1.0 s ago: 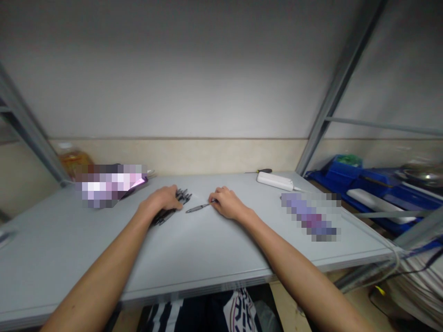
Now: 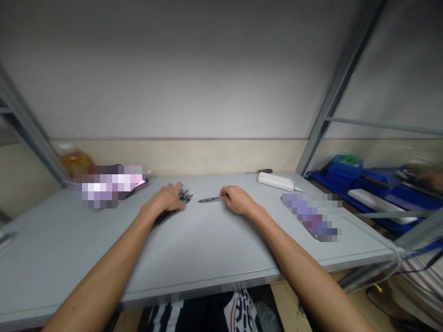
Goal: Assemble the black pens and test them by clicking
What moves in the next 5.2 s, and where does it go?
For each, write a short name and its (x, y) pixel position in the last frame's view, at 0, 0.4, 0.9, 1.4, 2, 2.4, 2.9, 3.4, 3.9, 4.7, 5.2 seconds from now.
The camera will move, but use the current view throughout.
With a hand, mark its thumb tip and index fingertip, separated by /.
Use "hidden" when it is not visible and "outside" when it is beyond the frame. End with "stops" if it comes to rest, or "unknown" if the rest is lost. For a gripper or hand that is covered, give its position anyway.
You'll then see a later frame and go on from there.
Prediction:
black click pen: (213, 199) (218, 194) (223, 200) (220, 204) (224, 203) (220, 200) (222, 197) (224, 195) (223, 194) (224, 192) (225, 191)
left hand: (182, 206)/(182, 186) (215, 200)/(219, 196) (217, 202)/(220, 201) (211, 204)/(213, 207) (221, 200)/(219, 209) (217, 197)/(216, 201) (217, 193)/(215, 200) (216, 190)/(214, 195) (215, 192)/(216, 195) (214, 189)/(213, 193) (213, 189)/(211, 192)
right hand: (226, 196)/(221, 197) (230, 190)/(227, 194) (221, 203)/(225, 207) (225, 202)/(225, 205) (228, 201)/(231, 202) (227, 202)/(228, 203) (227, 201)/(228, 197) (233, 199)/(233, 196) (231, 193)/(233, 197) (234, 193)/(235, 191) (235, 194)/(235, 188)

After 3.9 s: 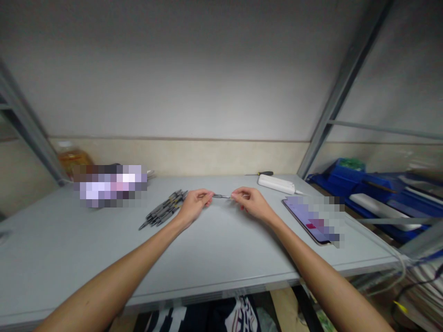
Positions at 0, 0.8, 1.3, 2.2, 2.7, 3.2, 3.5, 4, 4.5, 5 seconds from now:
black click pen: (224, 196) (224, 194) (226, 193) (225, 186) (225, 188) (226, 191) (227, 192) (227, 195) (226, 193) (226, 190)
left hand: (216, 193)/(216, 196) (214, 191)/(213, 195) (213, 191)/(211, 194) (206, 187)/(204, 192) (207, 188)/(205, 192) (211, 191)/(210, 194) (213, 191)/(211, 195) (216, 194)/(213, 193) (214, 192)/(211, 193) (212, 191)/(209, 192)
right hand: (231, 195)/(233, 199) (234, 195)/(236, 193) (236, 197)/(236, 191) (249, 183)/(246, 181) (247, 185)/(245, 183) (240, 190)/(238, 187) (237, 193)/(236, 190) (240, 186)/(236, 190) (238, 187)/(240, 203) (239, 188)/(240, 192)

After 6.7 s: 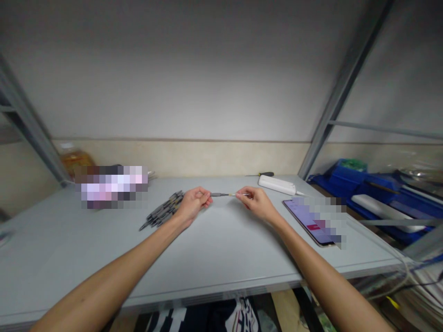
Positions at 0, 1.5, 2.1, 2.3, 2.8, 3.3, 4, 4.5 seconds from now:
black click pen: (226, 195) (249, 197) (249, 199) (250, 196) (249, 200) (249, 212) (267, 202) (259, 196)
left hand: (214, 194)/(210, 196) (220, 208)/(220, 211) (221, 210)/(220, 214) (220, 211)/(220, 215) (220, 212)/(220, 215) (220, 212)/(220, 217) stops
right hand: (235, 194)/(236, 198) (251, 168)/(256, 179) (251, 169)/(256, 181) (251, 166)/(254, 181) (248, 171)/(252, 182) (235, 193)/(234, 196) (266, 203)/(268, 204) (265, 202)/(259, 199)

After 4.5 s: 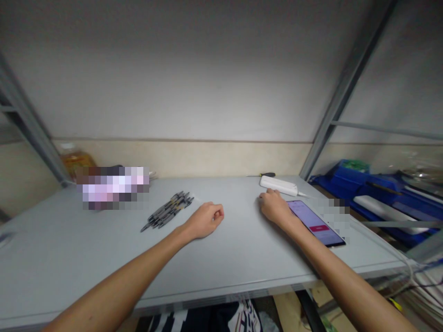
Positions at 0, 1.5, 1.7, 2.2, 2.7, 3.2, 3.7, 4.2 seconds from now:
black click pen: (262, 197) (287, 220) stops
black click pen: hidden (217, 204) (220, 200) (225, 202) (224, 209) (223, 207) (224, 204) (228, 202)
left hand: (221, 215)/(222, 220) (222, 206)/(222, 205) (216, 203)/(216, 202) (222, 205)/(220, 207) (215, 209)/(215, 211) (216, 213)/(217, 213) (222, 209)/(220, 209) (225, 200)/(222, 212)
right hand: (267, 202)/(261, 199) (220, 209)/(221, 210) (229, 196)/(228, 200) (230, 205)/(231, 204) (226, 205)/(229, 210) (225, 200)/(230, 205) (228, 197)/(232, 202) (233, 194)/(236, 201)

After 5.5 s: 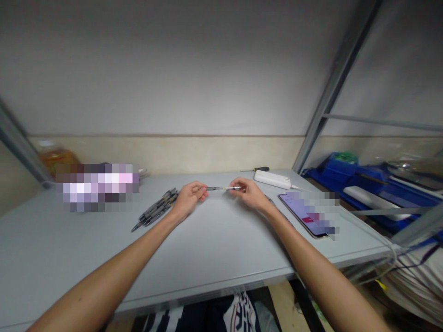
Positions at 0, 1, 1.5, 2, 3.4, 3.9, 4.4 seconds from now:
black click pen: (221, 188) (218, 187) (215, 185) (215, 181) (219, 187) stops
left hand: (209, 188)/(208, 189) (206, 184)/(202, 189) (196, 177)/(194, 193) unknown
right hand: (228, 190)/(229, 188) (231, 184)/(230, 187) (234, 185)/(233, 180) (238, 180)/(238, 176) (231, 183)/(232, 190) (232, 184)/(233, 187) (230, 185)/(229, 184)

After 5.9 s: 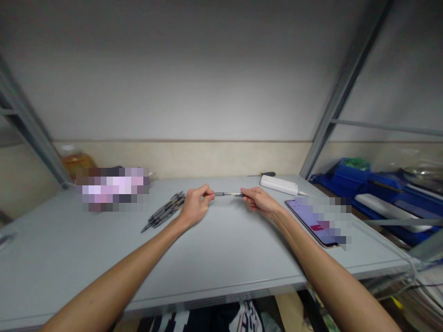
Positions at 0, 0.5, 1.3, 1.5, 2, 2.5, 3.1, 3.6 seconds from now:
black click pen: (226, 194) (228, 194) (230, 199) (228, 197) (230, 194) (257, 204) (258, 205) (258, 208)
left hand: (212, 195)/(212, 199) (218, 198)/(218, 200) (223, 202)/(222, 211) (219, 199)/(220, 205) (223, 202)/(225, 201) (225, 204)/(226, 207) (225, 205)/(226, 210) (225, 206)/(225, 211)
right hand: (239, 189)/(246, 200) (241, 185)/(248, 196) (237, 187)/(242, 199) (236, 188)/(241, 200) (240, 183)/(242, 193) (260, 175)/(262, 188) (257, 178)/(263, 189) (257, 179)/(263, 189)

